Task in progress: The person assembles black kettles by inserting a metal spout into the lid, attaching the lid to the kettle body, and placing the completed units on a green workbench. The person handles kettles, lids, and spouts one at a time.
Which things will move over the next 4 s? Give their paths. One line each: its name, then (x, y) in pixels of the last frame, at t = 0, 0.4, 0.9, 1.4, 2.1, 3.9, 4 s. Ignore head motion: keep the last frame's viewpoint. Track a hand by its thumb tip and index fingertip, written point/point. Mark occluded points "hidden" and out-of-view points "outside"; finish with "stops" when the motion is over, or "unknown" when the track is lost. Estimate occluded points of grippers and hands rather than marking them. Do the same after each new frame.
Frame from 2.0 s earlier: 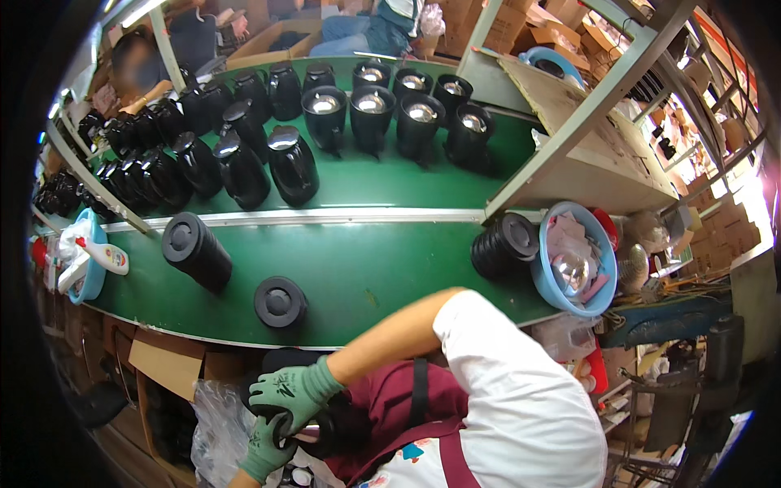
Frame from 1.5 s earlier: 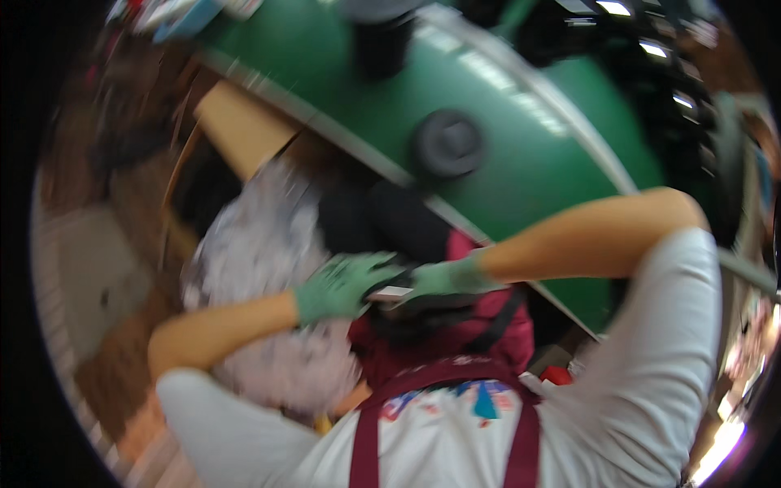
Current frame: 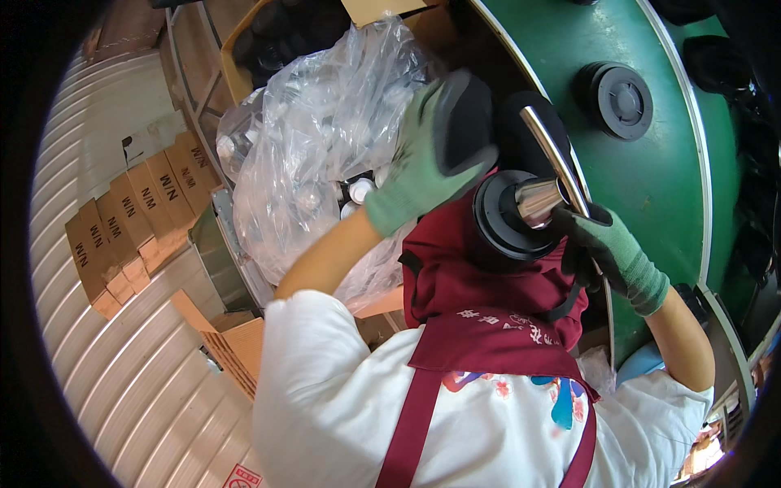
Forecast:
metal T-handle wrench: (555, 185) (526, 172) (496, 200) (502, 182) (530, 184) (556, 170) (584, 156)
left hand: (484, 170)/(464, 91) (508, 260)/(482, 193) (470, 208)/(432, 145) (478, 210)/(464, 154) (464, 219)/(469, 174) (495, 165)/(495, 95) (480, 176)/(463, 109)
right hand: (560, 216)/(555, 229) (571, 182)/(557, 144) (519, 152)/(504, 131) (501, 152)/(474, 124) (557, 102)/(547, 96) (595, 225)/(615, 186) (623, 228)/(649, 195)

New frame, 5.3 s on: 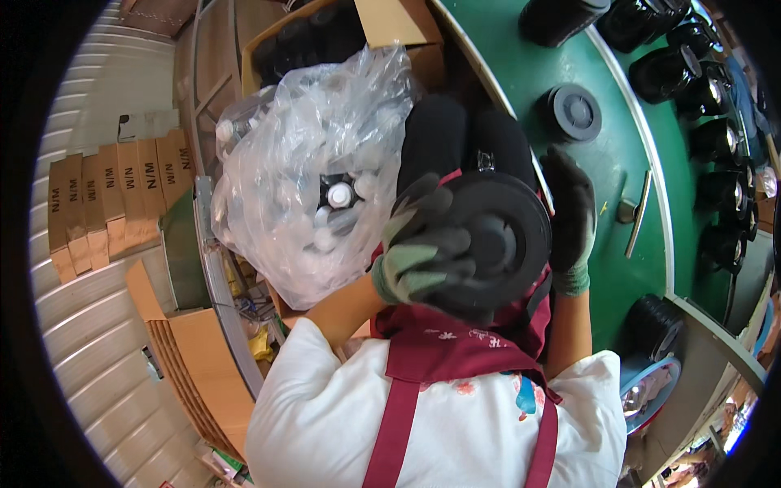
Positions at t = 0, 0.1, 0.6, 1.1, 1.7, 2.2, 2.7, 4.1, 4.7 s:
black kettle body: (484, 246) (463, 217) (608, 200) (618, 180) (618, 180) (621, 190) (622, 186) (630, 178) (686, 129)
black lid with white stopper: hidden hidden hidden (335, 192) (681, 221) (651, 183) (651, 179) (666, 154) (717, 109)
left hand: (478, 280)/(455, 231) (438, 210)/(423, 164) (367, 185)/(358, 178) (342, 202)/(314, 179) (598, 239)/(595, 173) (601, 223)/(618, 150) (604, 222)/(619, 151) (631, 216)/(619, 145) (556, 189)/(572, 171)
right hand: (570, 195)/(552, 165) (558, 234)/(554, 188) (627, 241)/(629, 231) (618, 239)/(658, 227) (641, 245)/(683, 199) (638, 226)/(637, 163) (635, 205)/(669, 157) (640, 157)/(670, 158) (695, 89)/(716, 80)

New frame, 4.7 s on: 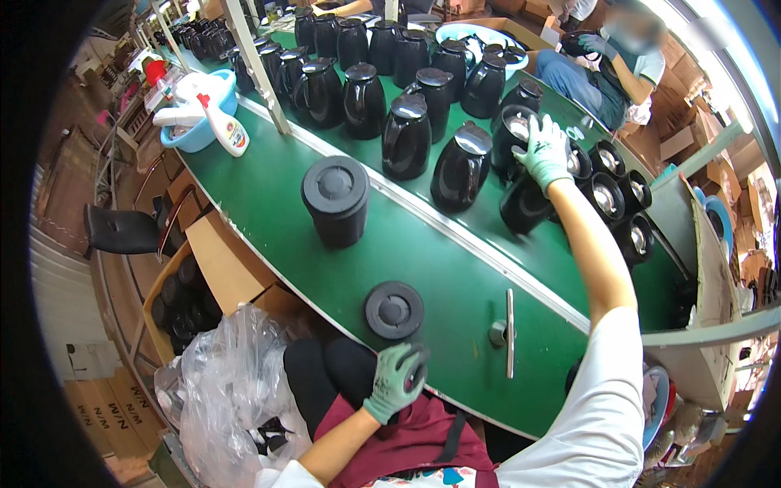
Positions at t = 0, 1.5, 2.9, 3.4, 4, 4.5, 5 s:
black kettle body: hidden (336, 421) (356, 461) (364, 445) (362, 446) (347, 443) (347, 452)
round black base cap: (394, 309) (393, 304) (422, 444) (424, 426) (409, 441) (392, 444) (397, 452)
left hand: (422, 371)/(424, 354) (321, 425)/(317, 404) (294, 447)/(297, 429) (323, 450)/(316, 429) (338, 447)/(336, 427) (301, 440)/(301, 416) (309, 454)/(317, 427)
right hand: (516, 154)/(533, 121) (377, 322)/(377, 271) (407, 421)/(399, 404) (411, 409)/(394, 383) (404, 430)/(391, 395) (398, 424)/(379, 381) (401, 453)/(388, 412)

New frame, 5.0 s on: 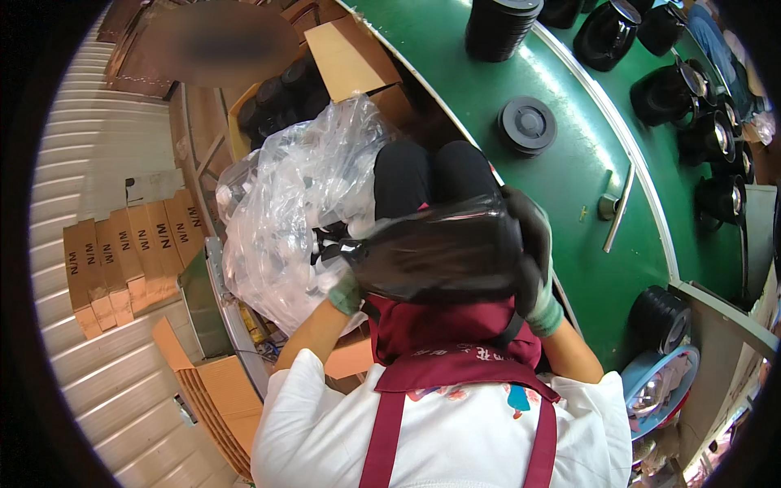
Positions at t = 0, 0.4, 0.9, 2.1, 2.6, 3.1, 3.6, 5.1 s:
black kettle body: (433, 253) (444, 251) (430, 259) (510, 231) (531, 250) (495, 252) (455, 282) (421, 250)
round black base cap: (515, 244) (520, 233) (496, 252) hidden hidden (590, 209) (494, 287) (486, 267)
left hand: (380, 253)/(401, 225) (396, 252)/(388, 213) (408, 254)/(430, 225) (413, 289)/(402, 206) (440, 328)/(429, 268) (430, 276)/(433, 218) (426, 263)/(455, 249) (373, 214)/(400, 194)
right hand: (505, 260)/(512, 201) (535, 215)/(509, 183) (503, 304)/(510, 199) (539, 210)/(530, 172) (563, 244)/(559, 200) (595, 209)/(562, 184) (468, 354)/(478, 279) (476, 336)/(486, 207)

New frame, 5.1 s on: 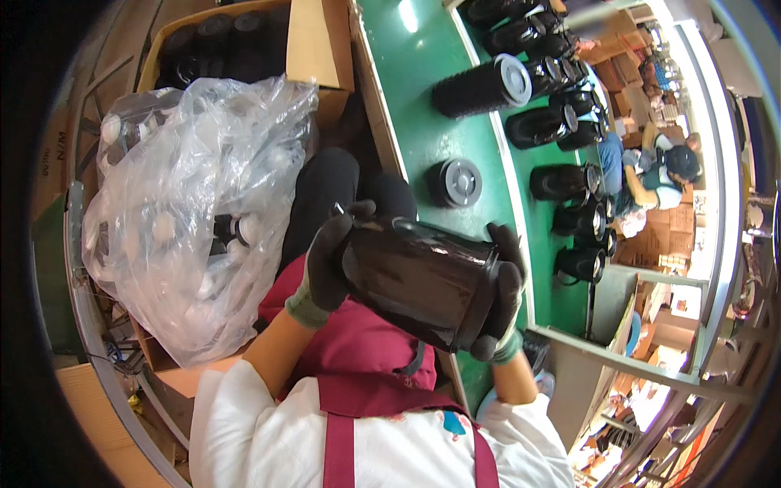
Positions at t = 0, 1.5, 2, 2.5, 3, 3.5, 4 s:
metal T-handle wrench: hidden (506, 264) (506, 264) (487, 230) (408, 206) (391, 216) (384, 220)
black kettle body: (415, 278) (422, 263) (386, 281) (371, 262) (376, 271) stops
round black base cap: (483, 301) hidden (393, 273) (375, 250) (385, 250) stops
left hand: (334, 223)/(365, 210) (430, 321)/(413, 197) (393, 316)/(398, 240) (375, 295)/(350, 228) (382, 198)/(376, 173) (376, 214)/(372, 194) (353, 226)/(347, 208)
right hand: (470, 358)/(508, 256) (445, 274)/(423, 250) (397, 293)/(394, 249) (483, 261)/(491, 239) (418, 212)/(407, 187) (396, 221)/(391, 186) (393, 224)/(382, 185)

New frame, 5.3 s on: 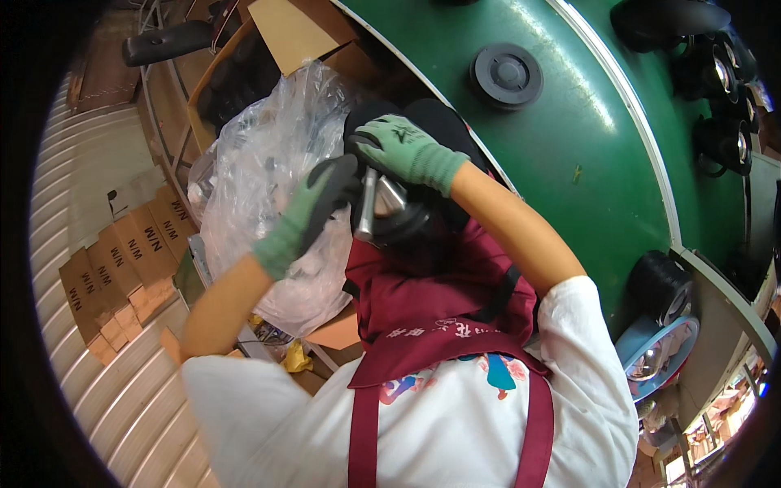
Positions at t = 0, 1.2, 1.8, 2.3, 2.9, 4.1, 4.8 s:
metal T-handle wrench: (376, 195) (385, 194) (410, 187) (609, 122) (626, 169) (626, 169) hidden
black kettle body: (411, 234) (411, 234) (411, 234) (413, 228) (513, 185) (582, 167) (587, 157)
round black base cap: (400, 216) (400, 216) (400, 216) (414, 217) (445, 213) hidden hidden
black lid with white stopper: hidden hidden hidden hidden hidden (485, 261) (621, 146)
left hand: (351, 162)/(356, 160) (369, 212)/(390, 183) (406, 183)/(419, 163) (426, 269)/(402, 203) (394, 197)/(403, 177) (449, 254)/(480, 252) (589, 182)/(581, 97)
right hand: (359, 154)/(355, 147) (431, 106)/(432, 148) (422, 183)/(402, 134) (601, 147)/(621, 128) (576, 224)/(594, 194) (476, 314)/(509, 213) (627, 189)/(605, 118)

